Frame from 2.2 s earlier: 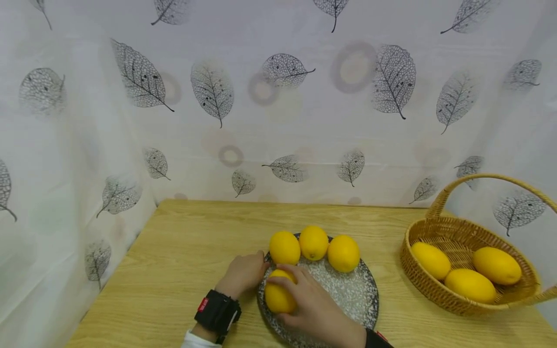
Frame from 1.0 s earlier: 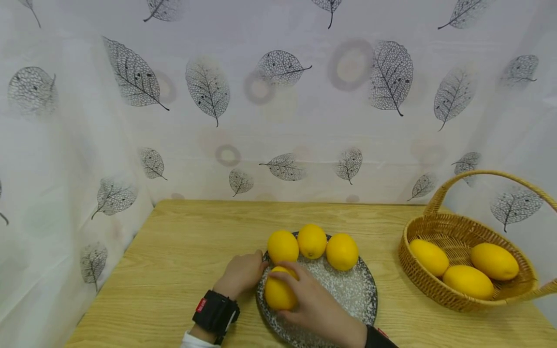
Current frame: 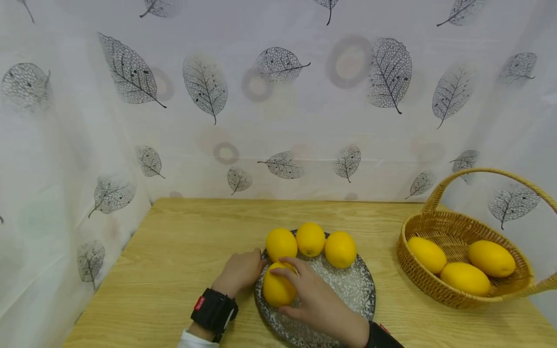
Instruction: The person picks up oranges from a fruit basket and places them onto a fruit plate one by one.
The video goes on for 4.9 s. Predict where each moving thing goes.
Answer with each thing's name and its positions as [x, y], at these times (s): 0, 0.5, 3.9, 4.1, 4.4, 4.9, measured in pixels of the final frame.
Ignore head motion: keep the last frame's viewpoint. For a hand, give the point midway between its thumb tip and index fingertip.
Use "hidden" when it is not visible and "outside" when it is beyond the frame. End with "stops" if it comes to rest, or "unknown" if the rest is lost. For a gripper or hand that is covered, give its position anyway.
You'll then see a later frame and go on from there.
yellow-orange citrus fruit: [491, 258] [491, 258] hidden [464, 247] [458, 237] [435, 228]

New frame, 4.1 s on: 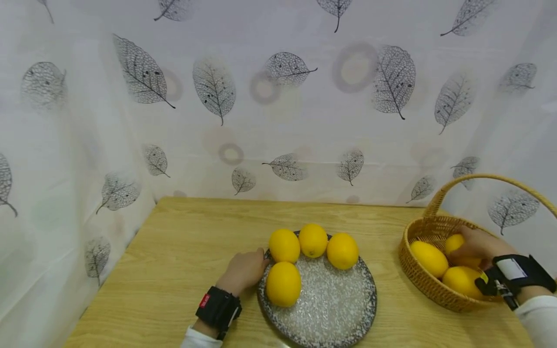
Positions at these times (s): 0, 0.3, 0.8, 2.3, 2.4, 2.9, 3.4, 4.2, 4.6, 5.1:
yellow-orange citrus fruit: [464, 251] [458, 241] [436, 232] [313, 274] stops
right hand: [454, 244] [453, 235] [429, 229] [306, 278] [305, 278] [308, 279] stops

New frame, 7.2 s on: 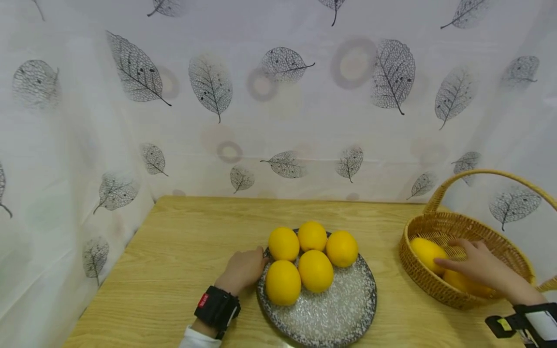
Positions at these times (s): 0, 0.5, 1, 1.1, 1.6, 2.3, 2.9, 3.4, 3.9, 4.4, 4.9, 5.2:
yellow-orange citrus fruit: [466, 281] [464, 279] [464, 278] [464, 277] [474, 258] [367, 276] [349, 289] stops
right hand: [445, 252] [448, 274] [449, 274] [450, 274] [461, 256] [353, 276] [336, 294] [339, 291] stops

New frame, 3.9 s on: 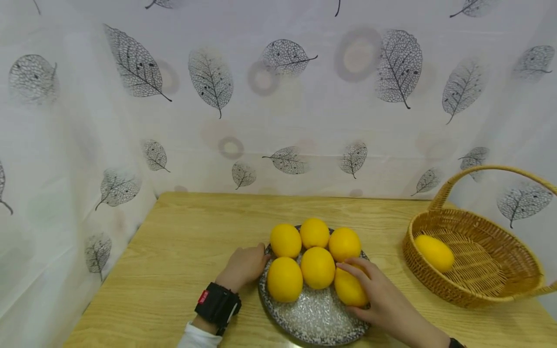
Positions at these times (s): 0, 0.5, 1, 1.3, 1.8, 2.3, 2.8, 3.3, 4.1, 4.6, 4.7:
yellow-orange citrus fruit: [434, 252] [434, 252] [434, 252] [434, 252] [434, 252] [434, 252] [434, 252] [435, 253] [433, 253] [408, 245] [392, 253]
right hand: [342, 288] [342, 288] [343, 288] [343, 288] [342, 287] [376, 241] [431, 217] [427, 232] [427, 240] [396, 239] [380, 247]

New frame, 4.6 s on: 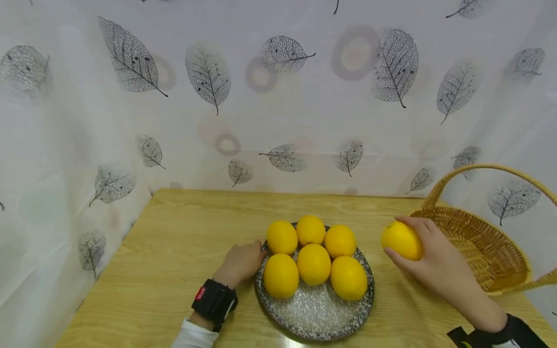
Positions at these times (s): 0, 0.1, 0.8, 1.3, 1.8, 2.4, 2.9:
yellow-orange citrus fruit: [403, 242] [387, 249] [316, 301] [314, 303] [313, 303] [314, 304] hidden
right hand: [391, 235] [375, 243] [302, 304] stops

